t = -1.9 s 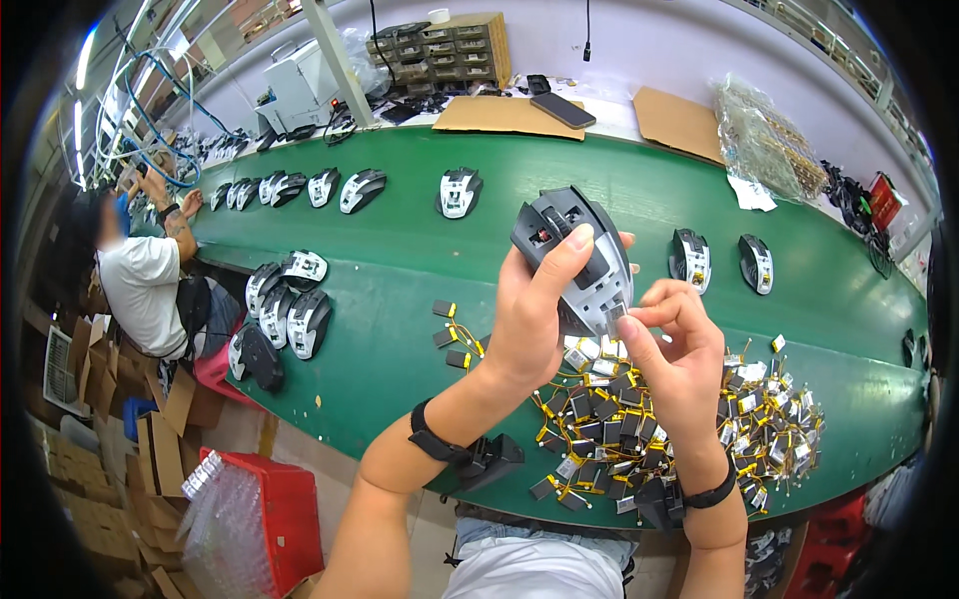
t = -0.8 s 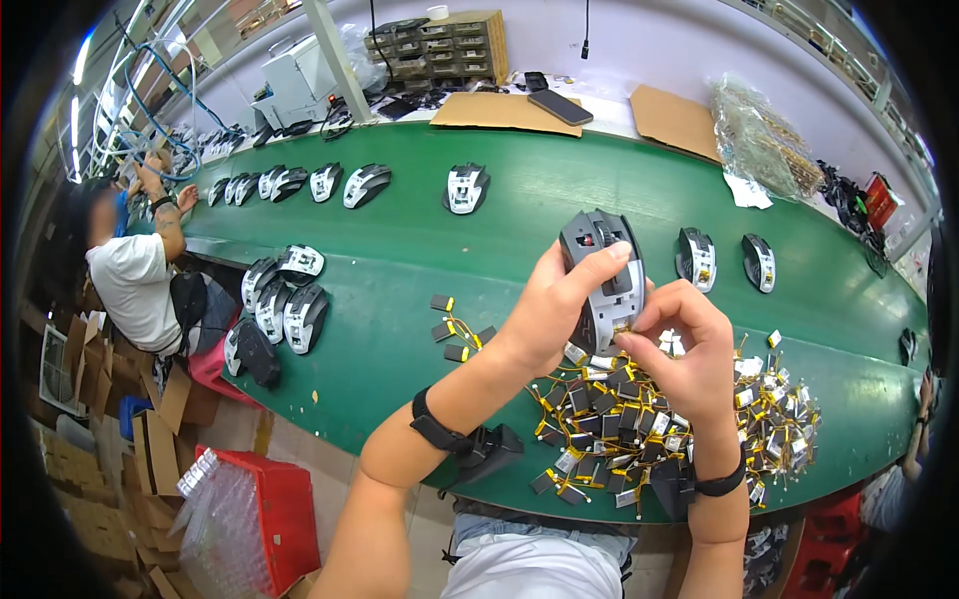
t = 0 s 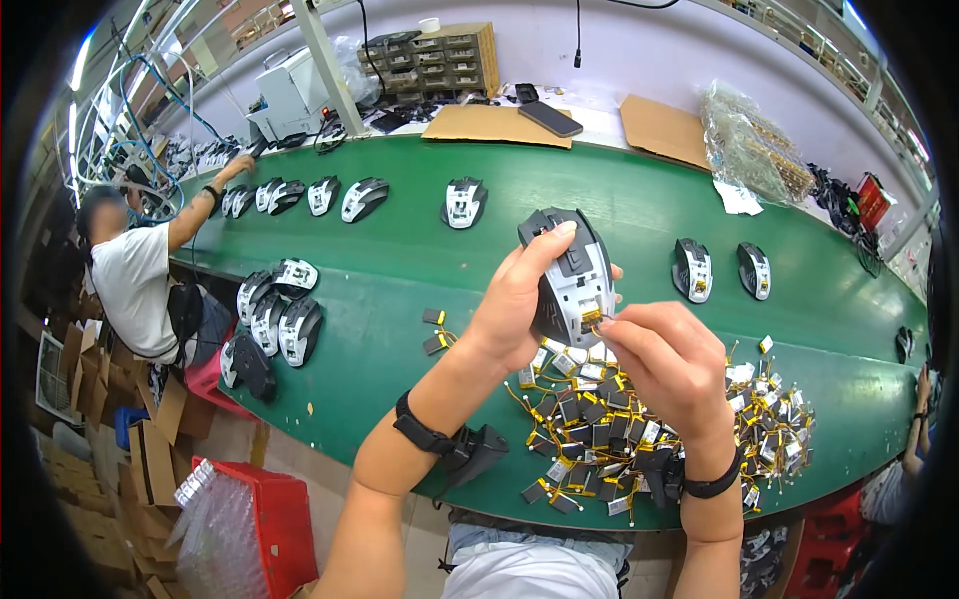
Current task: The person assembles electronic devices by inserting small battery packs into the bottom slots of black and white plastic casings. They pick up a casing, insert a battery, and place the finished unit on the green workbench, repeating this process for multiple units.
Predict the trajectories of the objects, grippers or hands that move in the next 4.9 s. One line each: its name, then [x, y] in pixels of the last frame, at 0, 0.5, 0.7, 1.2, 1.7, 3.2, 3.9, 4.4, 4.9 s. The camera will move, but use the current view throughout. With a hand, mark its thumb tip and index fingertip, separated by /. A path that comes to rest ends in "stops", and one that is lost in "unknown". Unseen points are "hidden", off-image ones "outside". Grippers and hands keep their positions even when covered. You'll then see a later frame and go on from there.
black and white mouse casing: [571, 276] [548, 263] [547, 263] [519, 244] [555, 244] hidden hidden hidden hidden
black and white mouse casing: [463, 202] [463, 202] [463, 202] [463, 202] [463, 202] [623, 305] [610, 270] [598, 286] [592, 293]
small battery pack with wires: [593, 317] [583, 289] [577, 294] [525, 268] [553, 253] hidden hidden hidden hidden
small battery pack with wires: hidden hidden hidden hidden hidden [694, 379] [716, 305] [671, 356] [655, 363]
left hand: [553, 225]/[596, 244] [511, 211]/[566, 224] [509, 209]/[565, 224] [509, 204]/[532, 209] [556, 221]/[530, 220] [594, 260]/[627, 268] [591, 249]/[614, 234] [608, 264]/[633, 250] [580, 237]/[626, 260]
right hand: [619, 337]/[619, 327] [600, 343]/[592, 306] [599, 347]/[586, 316] [577, 372]/[587, 349] [622, 405]/[636, 372] [685, 372]/[678, 379] [696, 306]/[702, 307] [657, 345]/[660, 336] [636, 347]/[641, 336]

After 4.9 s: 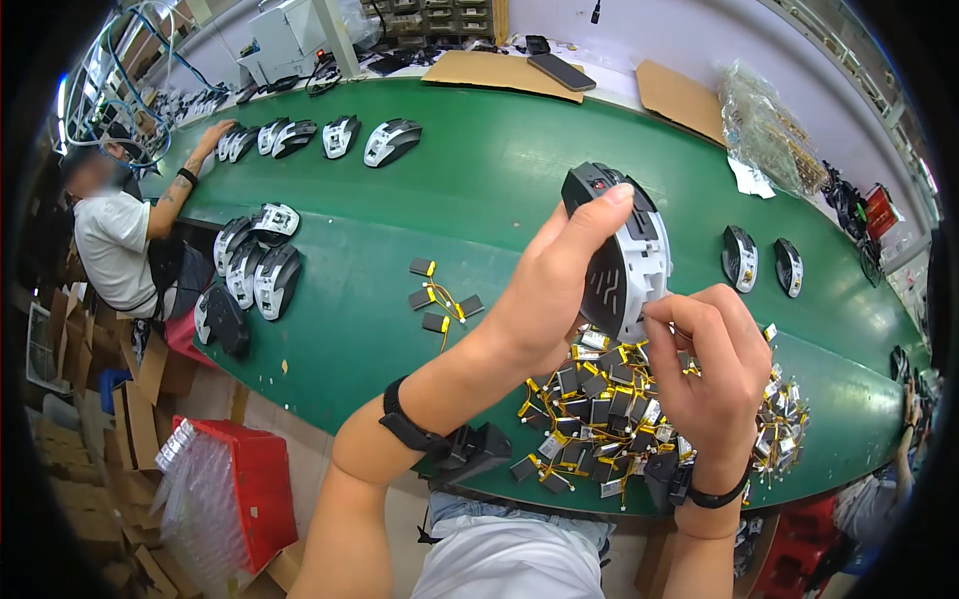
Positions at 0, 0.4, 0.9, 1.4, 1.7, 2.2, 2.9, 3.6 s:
black and white mouse casing: [622, 252] [607, 238] [604, 210] [629, 235] [632, 250] [588, 204] [613, 230] [594, 219]
small battery pack with wires: [677, 341] [680, 350] [685, 361] [704, 316] [713, 289] [726, 246] [697, 270] [618, 288]
left hand: [605, 187]/[652, 220] [590, 175]/[640, 206] [595, 179]/[633, 167] [645, 308]/[624, 137] [649, 315]/[620, 153] [541, 162]/[618, 169] [577, 180]/[648, 200] [569, 170]/[629, 196]
right hand: [655, 320]/[666, 309] [651, 336]/[647, 318] [647, 325]/[662, 288] [650, 319]/[629, 317] [646, 313]/[624, 321] [719, 269]/[718, 237] [710, 268]/[707, 244] [622, 316]/[637, 288]

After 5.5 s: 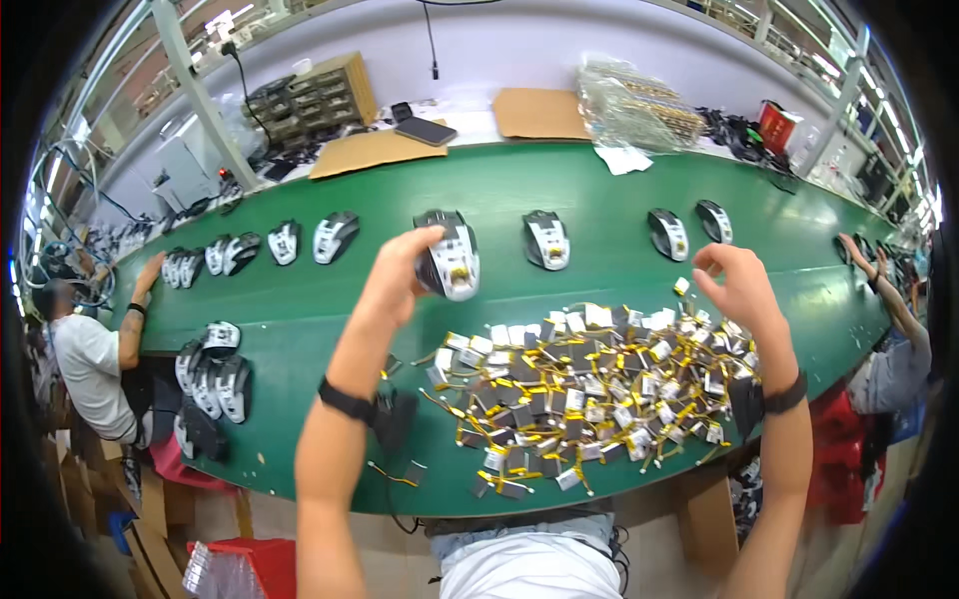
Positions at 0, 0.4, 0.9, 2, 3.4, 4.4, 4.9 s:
black and white mouse casing: [448, 255] [501, 227] stops
black and white mouse casing: [334, 235] [334, 235] [328, 244] [246, 484] [406, 286] [439, 292] [415, 285]
small battery pack with wires: hidden hidden hidden hidden [580, 319] [541, 352] hidden
left hand: [437, 224]/[455, 239] [438, 221]/[415, 220] [387, 233]/[351, 213] [531, 322]/[533, 244] [433, 242]/[494, 228] [456, 248]/[489, 235] [401, 250]/[464, 238]
right hand: [702, 275]/[700, 264] [694, 297]/[681, 294] unknown

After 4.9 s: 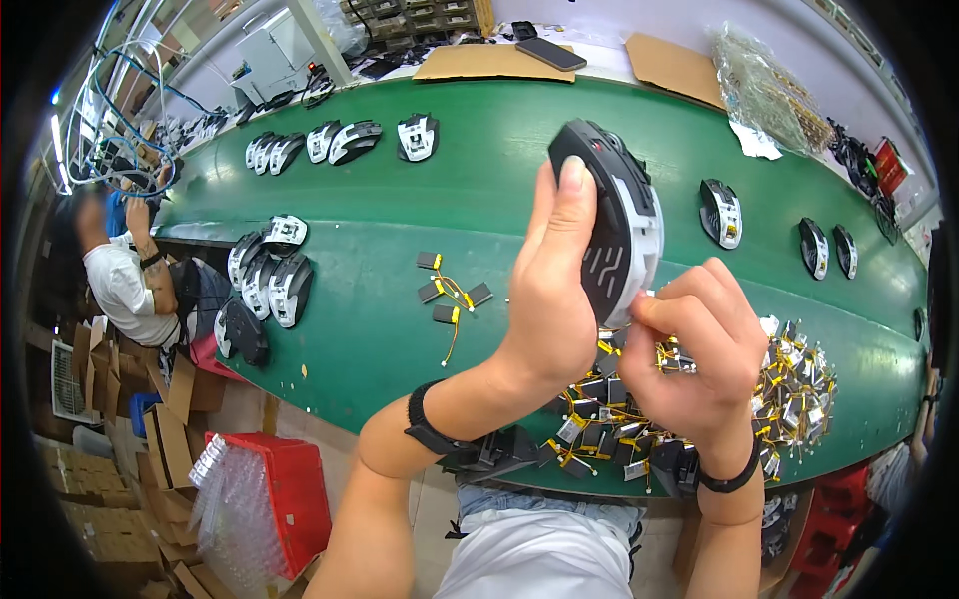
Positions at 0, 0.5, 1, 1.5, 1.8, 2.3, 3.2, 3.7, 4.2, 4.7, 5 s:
black and white mouse casing: [610, 223] [785, 55] [864, 119] [832, 215] hidden [641, 175] [624, 195] [631, 197] [626, 202] [609, 199] [619, 201]
small battery pack with wires: hidden hidden hidden hidden [666, 304] [695, 259] [629, 267] [629, 260] [634, 260] [624, 254] [621, 254]
left hand: [544, 168]/[624, 173] [539, 188]/[555, 82] [579, 224]/[555, 84] [637, 286]/[562, 95] [437, 138]/[530, 78] [540, 157]/[627, 150] [549, 162]/[628, 166] [542, 159]/[620, 162] [527, 170]/[613, 163] [524, 166]/[603, 160] [523, 160]/[606, 158]
right hand: [642, 318]/[640, 304] [645, 303]/[639, 269] [649, 317]/[625, 306] [640, 317]/[609, 305] [648, 312]/[632, 270] [681, 280]/[691, 212] [635, 296]/[652, 280] [646, 296]/[661, 277] [626, 293]/[649, 283] [636, 309]/[630, 276] [639, 314]/[646, 287]

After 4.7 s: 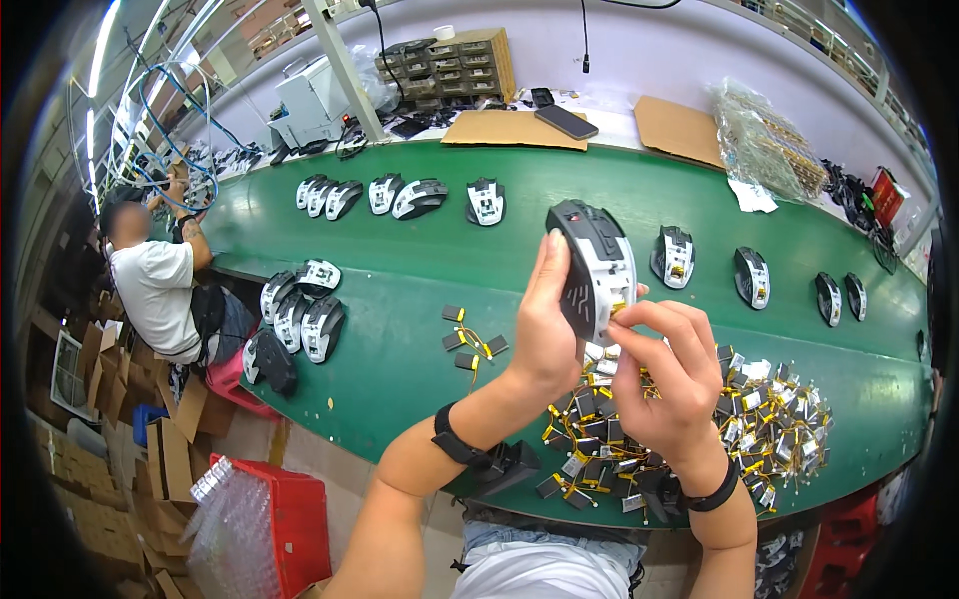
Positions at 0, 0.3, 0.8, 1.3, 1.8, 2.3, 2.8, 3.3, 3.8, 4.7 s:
black and white mouse casing: [592, 271] [613, 276] [600, 233] [639, 249] stops
black and white mouse casing: [484, 201] [484, 201] [484, 201] [484, 201] [562, 211] hidden hidden [596, 409] [558, 368] [544, 332]
small battery pack with wires: [617, 308] [614, 309] [589, 242] hidden hidden hidden hidden hidden hidden hidden
small battery pack with wires: hidden hidden hidden hidden hidden hidden [696, 391] hidden hidden [637, 397]
left hand: [540, 237]/[603, 231] [539, 233]/[606, 229] [568, 209]/[586, 222] [542, 195]/[528, 171] [530, 227]/[493, 196] [553, 254]/[562, 254] [615, 327]/[647, 302] [586, 323]/[605, 286] [571, 319]/[596, 292] [517, 308]/[540, 255]
right hand: [628, 353]/[621, 325] [630, 357]/[632, 334] [714, 335]/[741, 339] [746, 344]/[779, 347] [749, 368]/[744, 365] [683, 332]/[684, 327] [687, 388]/[693, 383] [626, 408]/[632, 404] [608, 402]/[610, 397] [613, 402]/[617, 371]

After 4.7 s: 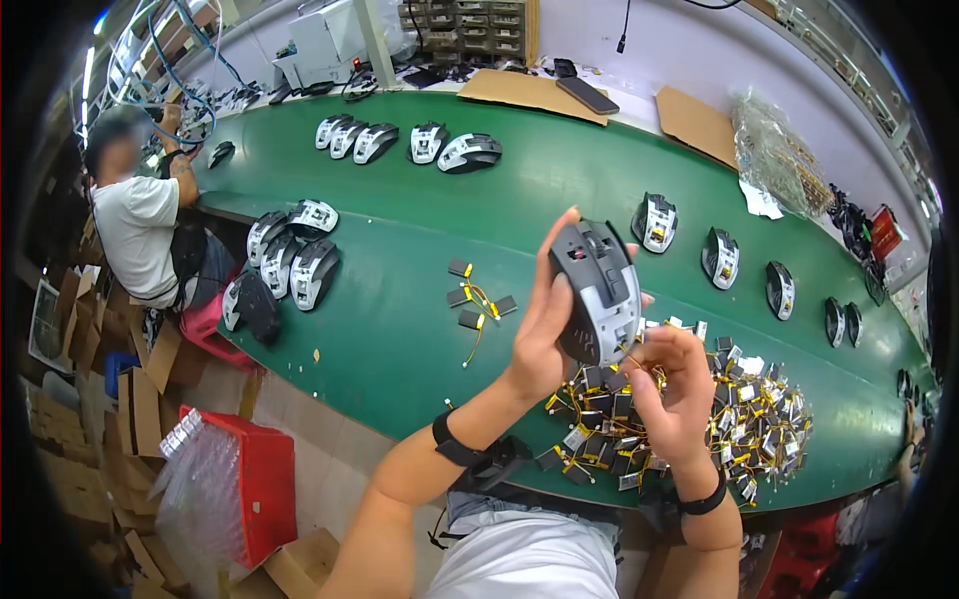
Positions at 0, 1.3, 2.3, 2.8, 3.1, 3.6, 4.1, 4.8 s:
black and white mouse casing: [598, 292] [595, 293] [593, 303] [587, 304] [593, 298] [605, 313] [605, 311] [612, 315]
small battery pack with wires: [653, 374] [601, 409] [627, 383] [607, 389] [603, 411] [640, 365] [625, 396] [633, 360]
left hand: [552, 267]/[573, 217] [540, 273]/[567, 221] [542, 270]/[591, 251] [540, 272]/[580, 247] [550, 271]/[582, 244] [567, 279]/[597, 259] stops
right hand: [628, 377]/[636, 346] [612, 402]/[594, 363] [617, 382]/[628, 355] [586, 403]/[594, 372] [603, 404]/[606, 396] [651, 364]/[651, 337] [627, 407]/[632, 363] [632, 368]/[646, 359]

